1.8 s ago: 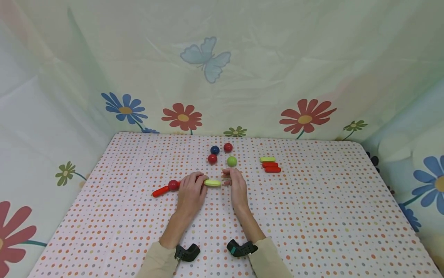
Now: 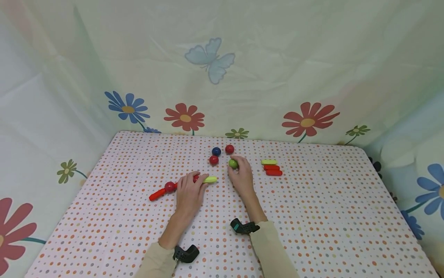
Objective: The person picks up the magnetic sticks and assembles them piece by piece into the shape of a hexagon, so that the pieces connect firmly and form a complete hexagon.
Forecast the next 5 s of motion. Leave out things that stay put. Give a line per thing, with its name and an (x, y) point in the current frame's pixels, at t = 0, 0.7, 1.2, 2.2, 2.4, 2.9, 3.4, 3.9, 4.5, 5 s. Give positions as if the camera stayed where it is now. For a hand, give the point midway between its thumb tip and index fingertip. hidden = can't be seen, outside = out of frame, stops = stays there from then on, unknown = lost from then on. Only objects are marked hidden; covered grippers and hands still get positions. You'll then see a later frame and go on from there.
red magnetic stick: (157, 195) (155, 196) (153, 196) (152, 196) (152, 196) (152, 196) (150, 198) (149, 199) (146, 199) (143, 199)
red magnetic ball: (170, 187) (168, 188) (165, 188) (165, 188) (165, 188) (165, 188) (162, 189) (161, 190) (159, 191) (156, 191)
lime green magnetic ball: (233, 164) (232, 164) (228, 165) (220, 179) (220, 179) (218, 179) (214, 177) (214, 178) (211, 182) (209, 183)
right hand: (239, 162) (239, 162) (236, 164) (228, 177) (228, 177) (226, 178) (232, 173) (233, 173) (247, 170) (295, 168)

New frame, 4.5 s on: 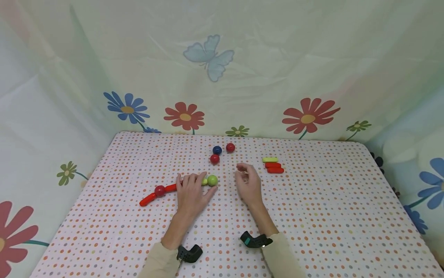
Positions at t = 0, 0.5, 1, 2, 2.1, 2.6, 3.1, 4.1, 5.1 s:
red magnetic stick: (148, 199) (145, 199) (144, 200) (144, 199) (144, 199) (144, 199) (143, 199) (132, 202) (131, 201)
red magnetic ball: (160, 191) (158, 191) (156, 191) (156, 192) (156, 191) (156, 192) (156, 191) (144, 193) (143, 193)
red magnetic stick: (172, 188) (171, 187) (170, 188) (170, 188) (170, 188) (170, 189) (170, 188) (158, 189) (157, 189)
red magnetic ball: hidden hidden (183, 185) (182, 185) (183, 185) (182, 185) (182, 185) (171, 185) (170, 185)
lime green magnetic stick: (205, 181) hidden hidden hidden hidden hidden hidden hidden (177, 184)
lime green magnetic ball: (212, 181) (211, 182) (210, 183) (210, 182) (210, 182) (210, 182) (210, 182) hidden (197, 179)
red magnetic stick: (275, 170) (275, 170) (273, 170) (271, 170) (266, 170) (227, 182) (224, 182) (210, 181) (210, 181)
right hand: (248, 168) (296, 165) (289, 170) (281, 171) (277, 171) (239, 181) (234, 183) (238, 172) (223, 161)

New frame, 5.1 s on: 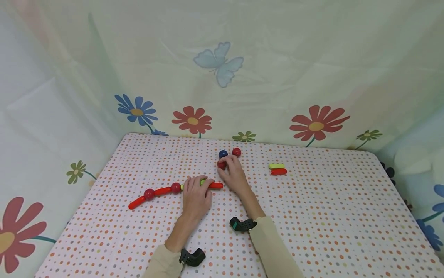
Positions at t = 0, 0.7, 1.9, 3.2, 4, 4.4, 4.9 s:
red magnetic ball: (221, 164) (228, 171) (230, 183) (228, 185) (220, 185) stops
right hand: (229, 166) (236, 170) (238, 182) (236, 184) (290, 172) (290, 173) (281, 176)

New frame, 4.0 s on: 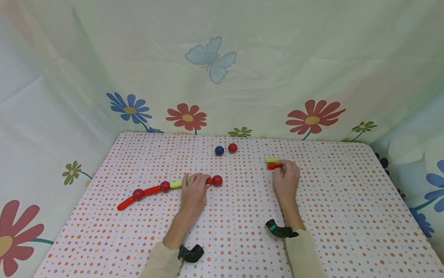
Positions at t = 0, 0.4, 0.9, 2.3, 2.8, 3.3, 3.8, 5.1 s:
red magnetic stick: (274, 165) (274, 166) (269, 170) (258, 171) stops
left hand: (220, 181) (223, 181) (226, 184) (228, 185) (228, 185) (228, 185) (228, 185) (165, 192)
right hand: (286, 166) (286, 166) (277, 170) (265, 171) (265, 171) (266, 171) (266, 172) (220, 185)

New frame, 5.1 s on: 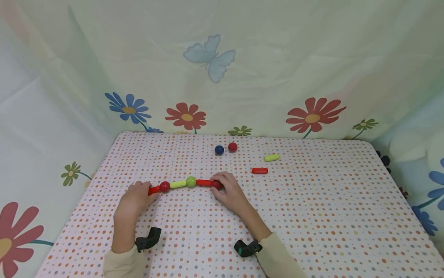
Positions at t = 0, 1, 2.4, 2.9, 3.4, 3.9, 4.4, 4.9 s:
red magnetic stick: hidden (164, 226) (202, 230) (210, 221) stops
red magnetic ball: hidden (165, 213) hidden hidden hidden (198, 222) stops
red magnetic stick: (154, 190) (170, 195) hidden hidden hidden hidden hidden hidden
red magnetic ball: (164, 187) (173, 186) (175, 195) (177, 199) stops
lime green magnetic stick: (178, 185) (186, 182) (186, 185) (186, 187) stops
red magnetic stick: (205, 183) (211, 177) (209, 177) (208, 177) (208, 178) hidden hidden hidden
red magnetic ball: (218, 185) (224, 176) stops
red magnetic stick: (259, 171) (259, 171) (259, 171) (259, 171) (259, 171) (259, 171) (259, 171) (248, 173)
left hand: (165, 192) (181, 193) (211, 229) (217, 226) (223, 225) (233, 176) stops
right hand: (220, 185) (229, 176) (229, 176) (230, 176) (230, 175) (252, 165) (268, 171) (256, 172)

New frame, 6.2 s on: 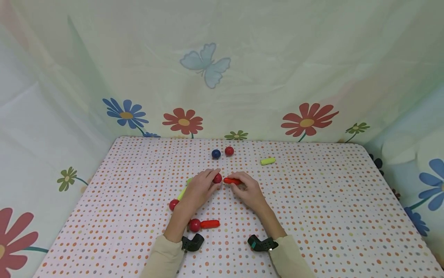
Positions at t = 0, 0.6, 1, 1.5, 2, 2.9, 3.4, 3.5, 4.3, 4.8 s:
red magnetic ball: (173, 205) (173, 205) hidden hidden hidden (171, 209) (170, 211) (170, 211) (167, 213) (166, 214)
lime green magnetic stick: (182, 194) (182, 194) hidden hidden hidden (179, 196) (178, 197) (177, 197) (174, 198) (171, 200)
lime green magnetic ball: (189, 181) (189, 181) hidden hidden hidden (184, 183) (183, 185) (183, 185) (178, 186) (174, 186)
red magnetic ball: (217, 178) (218, 180) (217, 179) (217, 180) (217, 180) hidden hidden hidden (204, 175) (200, 173)
red magnetic stick: (232, 181) (230, 181) (230, 181) (230, 182) (229, 182) (224, 181) (221, 181) (220, 181) (216, 179) (211, 177)
left hand: (230, 178) (230, 179) (221, 180) (218, 183) (220, 181) (228, 179) (226, 181) (225, 181) (222, 179) (216, 178)

